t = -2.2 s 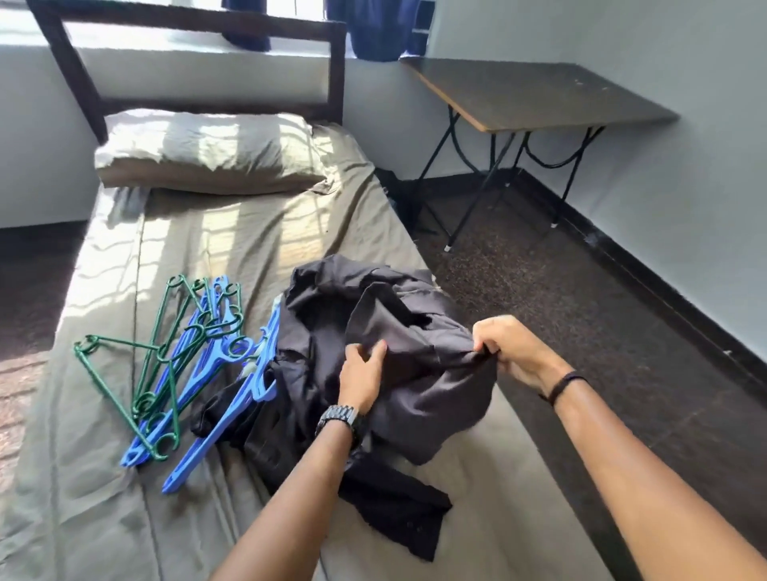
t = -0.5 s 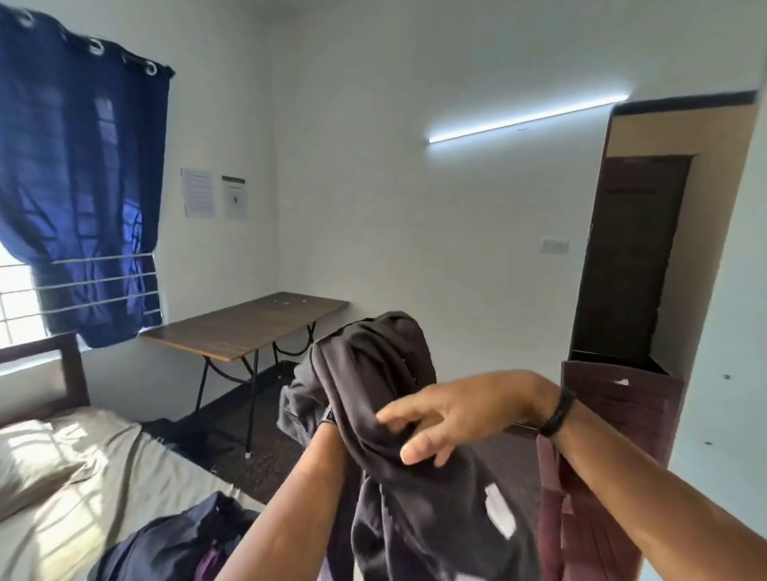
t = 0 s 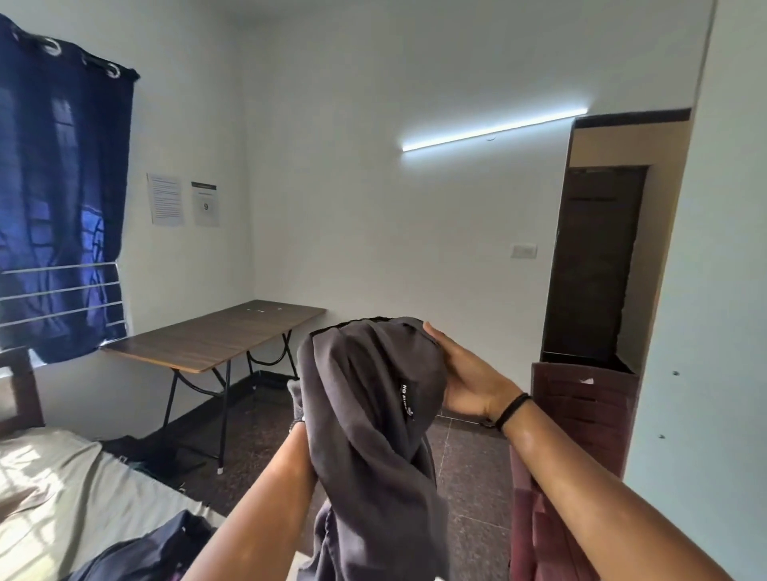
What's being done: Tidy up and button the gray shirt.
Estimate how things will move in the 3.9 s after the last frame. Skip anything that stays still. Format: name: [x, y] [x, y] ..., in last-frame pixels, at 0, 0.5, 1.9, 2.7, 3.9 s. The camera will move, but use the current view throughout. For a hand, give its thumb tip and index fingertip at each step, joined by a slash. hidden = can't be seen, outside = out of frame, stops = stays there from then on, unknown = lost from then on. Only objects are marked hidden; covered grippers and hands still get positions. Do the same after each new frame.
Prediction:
gray button-up shirt: [372, 443] [388, 480] [390, 440] [409, 438] [316, 533]
right hand: [420, 327]/[390, 344] [430, 351]/[433, 346] [420, 352]/[416, 349] [460, 307]/[458, 291] [355, 370]/[360, 374]

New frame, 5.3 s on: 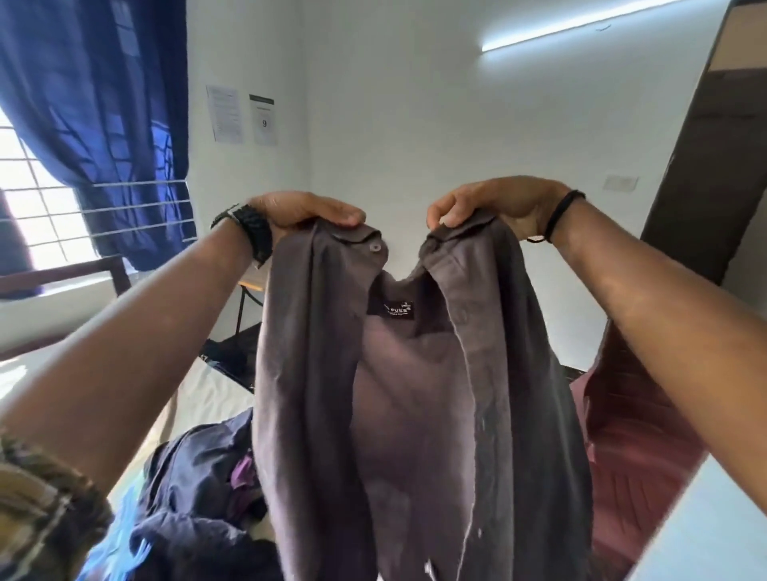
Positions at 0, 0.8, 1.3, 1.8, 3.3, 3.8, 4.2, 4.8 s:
gray button-up shirt: [413, 407] [341, 578] outside outside outside stops
left hand: [361, 236]/[353, 234] [313, 457]/[311, 450] [312, 559]/[315, 551] [314, 570]/[314, 558] outside/[311, 580] stops
right hand: [446, 237]/[438, 238] [365, 458]/[362, 456] [386, 551]/[387, 541] [341, 535]/[346, 533] outside outside outside outside

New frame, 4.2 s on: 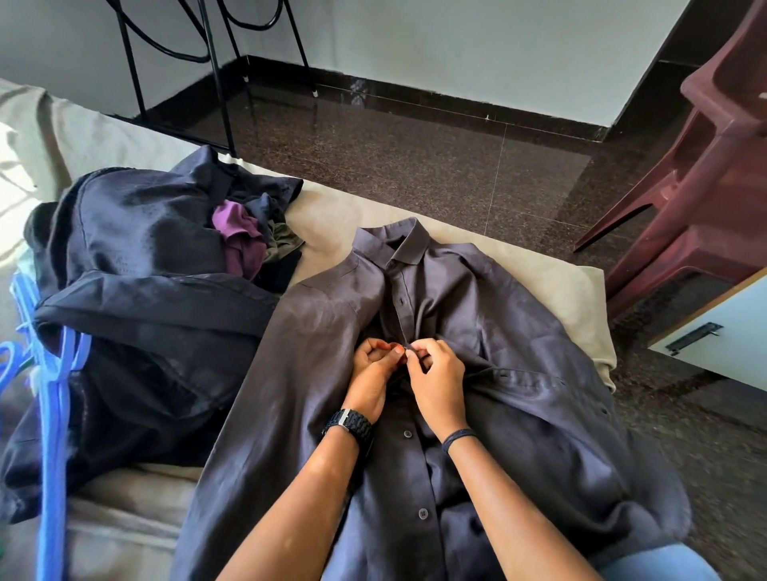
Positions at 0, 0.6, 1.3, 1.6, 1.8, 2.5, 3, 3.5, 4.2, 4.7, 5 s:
gray button-up shirt: [405, 407] [404, 405] [404, 406] [404, 407] [406, 403] [405, 412] [408, 415] [408, 423] [410, 422] stops
left hand: [399, 351]/[389, 347] [404, 352]/[393, 348] [399, 357]/[390, 351] [393, 340]/[384, 332] [399, 338]/[391, 327] [394, 384]/[392, 380] [414, 386]/[414, 386] [417, 389]/[419, 389] [416, 383]/[420, 385] [407, 401]/[407, 393] [424, 436]/[417, 434]
right hand: [410, 350]/[409, 348] [410, 354]/[408, 353] [410, 358]/[412, 363] [401, 347]/[408, 350] [441, 361]/[439, 359] [429, 380]/[433, 384] [426, 381]/[425, 379] [428, 387]/[421, 382] [428, 386]/[433, 379] [491, 420]/[477, 421] [502, 423]/[506, 431]

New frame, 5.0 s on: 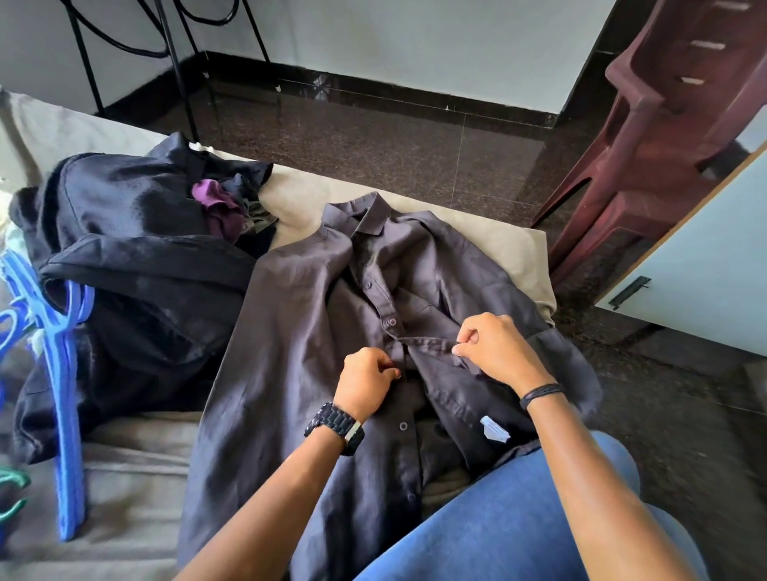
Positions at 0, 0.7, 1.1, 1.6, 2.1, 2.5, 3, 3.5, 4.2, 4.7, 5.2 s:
gray button-up shirt: [383, 353] [377, 359] [375, 356] [376, 356] [377, 358] [377, 358] [378, 351] [371, 358] [373, 372] [374, 377] [378, 377]
left hand: [395, 369]/[389, 369] [395, 369]/[394, 374] [400, 366]/[402, 367] [406, 367]/[408, 368] [400, 370]/[405, 369] [402, 373]/[409, 374] [395, 368]/[389, 360] [410, 403]/[405, 402] [413, 438]/[413, 430] [418, 437]/[412, 429] [419, 432]/[417, 423]
right hand: [457, 348]/[460, 352] [429, 360]/[426, 361] [408, 364]/[411, 367] [409, 361]/[407, 363] [408, 366]/[406, 370] [417, 374]/[411, 379] [409, 366]/[408, 368] [475, 398]/[463, 389] [456, 416]/[461, 419] [428, 435]/[430, 436] [439, 428]/[430, 439]

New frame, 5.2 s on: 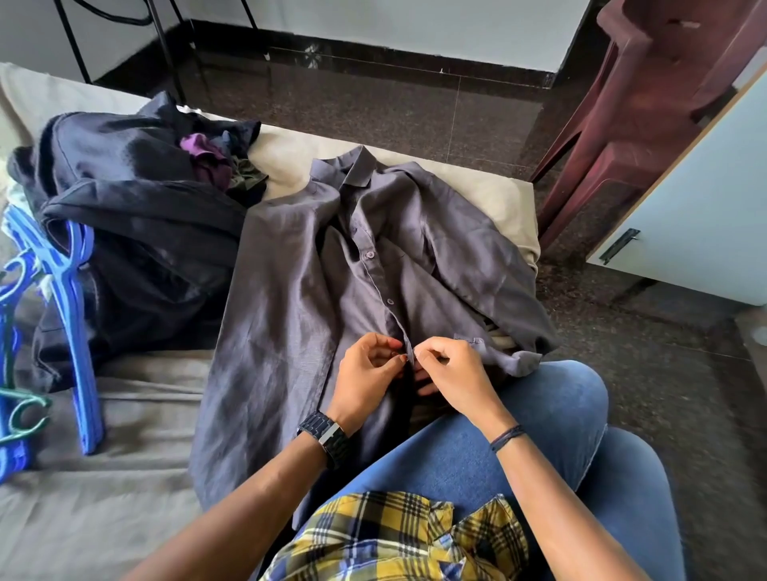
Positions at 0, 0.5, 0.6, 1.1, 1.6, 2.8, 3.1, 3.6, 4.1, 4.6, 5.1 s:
left hand: [402, 358]/[399, 349] [403, 339]/[400, 344] [396, 337]/[397, 341] [396, 297]/[399, 287] [400, 359]/[400, 351] [428, 372]/[431, 371] [429, 373]/[435, 370] [431, 371]/[432, 370] [426, 371]/[428, 365] [420, 363]/[418, 356] [409, 349]/[414, 343]
right hand: [420, 352]/[410, 360] [405, 347]/[406, 351] [404, 343]/[403, 348] [415, 287]/[409, 289] [452, 352]/[439, 358] [452, 353]/[458, 357] [439, 367]/[438, 370] [434, 368]/[436, 375] [431, 374]/[436, 377] [422, 372]/[431, 375] [416, 380]/[425, 365]

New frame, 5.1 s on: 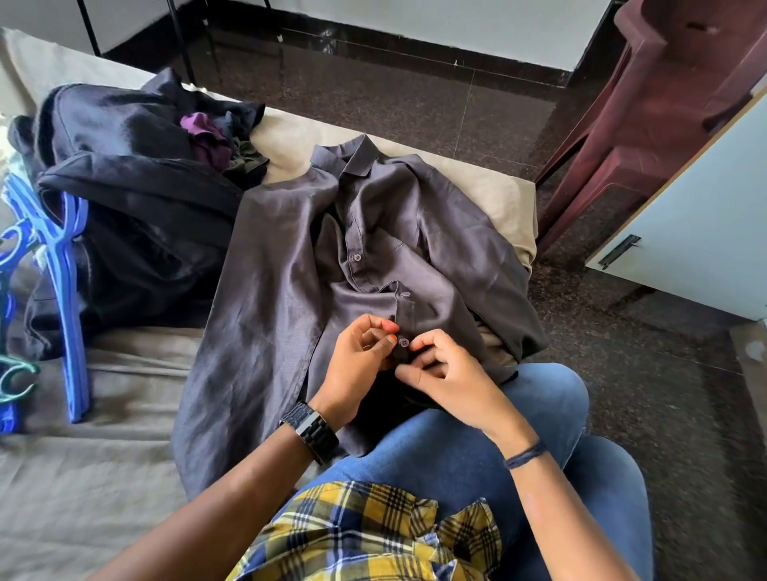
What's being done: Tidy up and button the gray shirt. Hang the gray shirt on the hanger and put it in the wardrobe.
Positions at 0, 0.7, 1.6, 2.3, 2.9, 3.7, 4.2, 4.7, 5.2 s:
gray button-up shirt: [355, 297] [354, 302] [346, 279] [305, 247] stops
blue plastic hanger: [59, 242] [59, 242] [59, 242] [59, 253] [61, 251] [48, 241] [74, 230] [49, 212] [54, 194]
left hand: [393, 340]/[399, 334] [369, 410]/[391, 402] [298, 302]/[319, 283] [59, 344]/[31, 334] [66, 325]/[45, 325] [81, 311]/[67, 294] [72, 307]/[29, 287] [23, 326]/[10, 283] [34, 292]/[9, 263]
right hand: [398, 370]/[408, 357] [400, 365]/[411, 381] [340, 278]/[333, 272] [56, 326]/[56, 306] [80, 299]/[67, 258] [87, 284]/[54, 235] [120, 279]/[93, 233] [84, 269]/[77, 230] [85, 247]/[73, 205]

